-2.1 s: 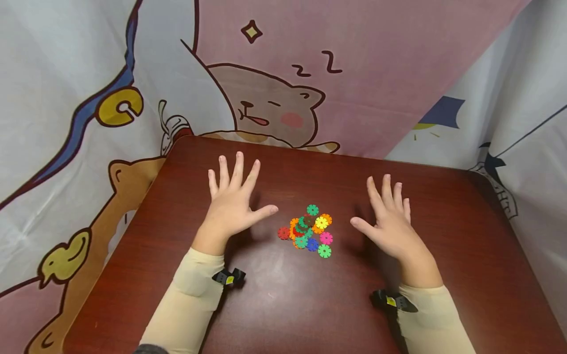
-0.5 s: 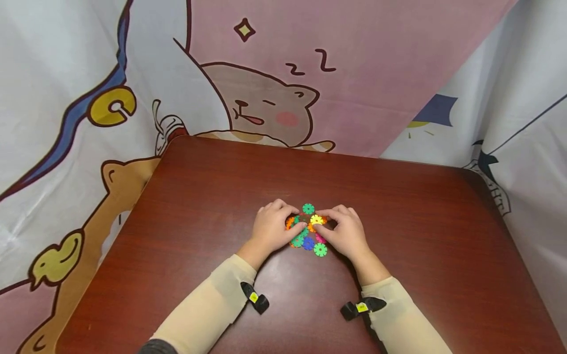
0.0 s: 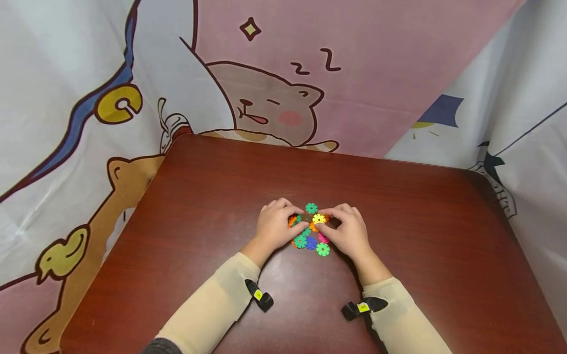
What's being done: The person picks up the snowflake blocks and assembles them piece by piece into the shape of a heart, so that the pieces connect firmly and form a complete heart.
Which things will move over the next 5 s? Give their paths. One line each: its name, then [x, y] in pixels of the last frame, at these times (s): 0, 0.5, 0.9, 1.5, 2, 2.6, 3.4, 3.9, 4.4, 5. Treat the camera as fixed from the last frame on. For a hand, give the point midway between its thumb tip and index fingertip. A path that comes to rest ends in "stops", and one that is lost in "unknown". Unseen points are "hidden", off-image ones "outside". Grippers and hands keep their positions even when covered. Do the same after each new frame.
yellow snowflake block: [319, 219] [320, 220] [320, 220] [318, 222] [315, 225] [310, 228] [310, 225] [306, 219] stops
right hand: [324, 220] [326, 221] [327, 222] [323, 225] [320, 228] [316, 231] [318, 224] [332, 212] [330, 214] [330, 220]

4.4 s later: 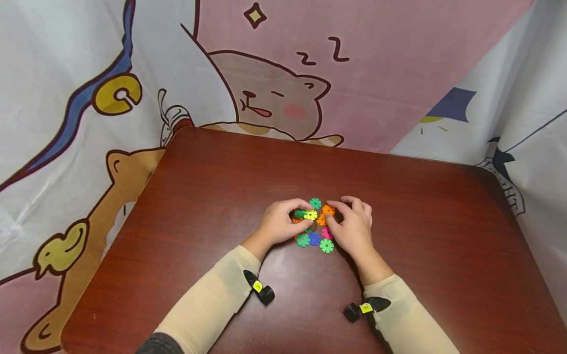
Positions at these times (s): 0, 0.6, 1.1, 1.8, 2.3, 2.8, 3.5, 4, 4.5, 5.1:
orange snowflake block: [322, 220] [322, 220] [319, 232] [321, 221] [323, 217] [322, 213] [320, 214] [319, 214] stops
orange snowflake block: [329, 210] [328, 215] [329, 223] [331, 217] [331, 217] hidden hidden hidden hidden hidden
right hand: [335, 210] [334, 216] [331, 223] [327, 222] [330, 220] [332, 212] [332, 213] stops

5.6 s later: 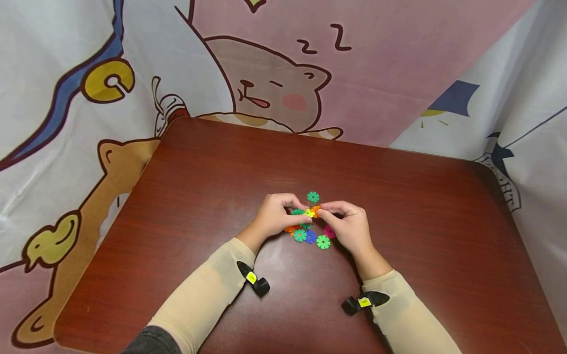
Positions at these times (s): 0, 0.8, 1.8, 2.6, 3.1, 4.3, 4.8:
green snowflake block: [298, 213] [294, 211] [292, 209] [291, 207] [292, 206] [307, 190] [309, 190]
yellow snowflake block: [308, 213] [304, 209] [302, 207] [300, 209] [301, 209] [307, 201] [308, 200]
orange snowflake block: hidden [330, 208] [332, 206] [329, 205] [321, 206] [317, 211] [314, 209]
left hand: [316, 217] [316, 209] [316, 208] [312, 209] [309, 209] [311, 198] [311, 198]

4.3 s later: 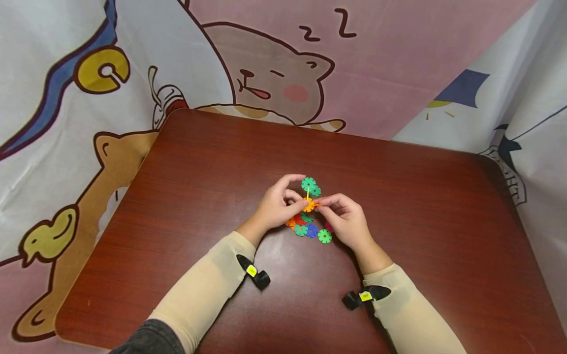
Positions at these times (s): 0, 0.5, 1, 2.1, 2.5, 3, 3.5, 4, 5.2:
green snowflake block: [308, 184] [311, 184] [309, 183] [305, 179] [302, 176] [304, 177] [306, 181] [307, 181] [296, 200]
right hand: [326, 207] [323, 208] [323, 206] [324, 209] [334, 197] stops

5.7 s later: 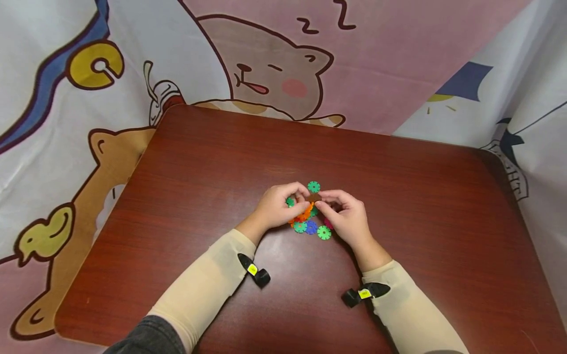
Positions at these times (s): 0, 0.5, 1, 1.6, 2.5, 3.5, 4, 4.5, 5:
green snowflake block: [291, 202] [286, 197] [286, 198] hidden hidden hidden [282, 220] stops
brown snowflake block: [315, 198] [309, 196] [310, 195] [309, 197] [308, 199] [305, 197] stops
green snowflake block: [314, 211] [311, 209] [314, 205] [318, 200] [315, 202] [314, 201] [312, 200] stops
green snowflake block: [308, 216] [308, 216] [308, 216] [308, 216] [308, 216] [308, 216] [308, 211] [308, 213] [321, 199]
right hand: [325, 201] [320, 206] [321, 208] [326, 204] [323, 207] [319, 208] [314, 210] [311, 214] [325, 200]

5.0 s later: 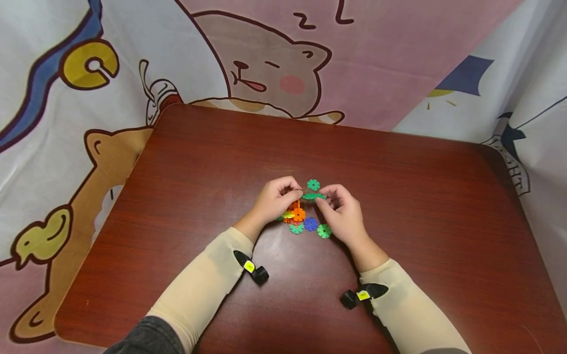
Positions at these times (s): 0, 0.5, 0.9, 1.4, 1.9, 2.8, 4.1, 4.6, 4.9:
green snowflake block: [321, 197] [321, 195] [320, 195] [318, 197] [317, 198] [319, 196] [315, 200] [315, 196] [311, 189]
left hand: [307, 193] [306, 193] [306, 194] [308, 193] [309, 193] [311, 193] [310, 199] [318, 199] [313, 193]

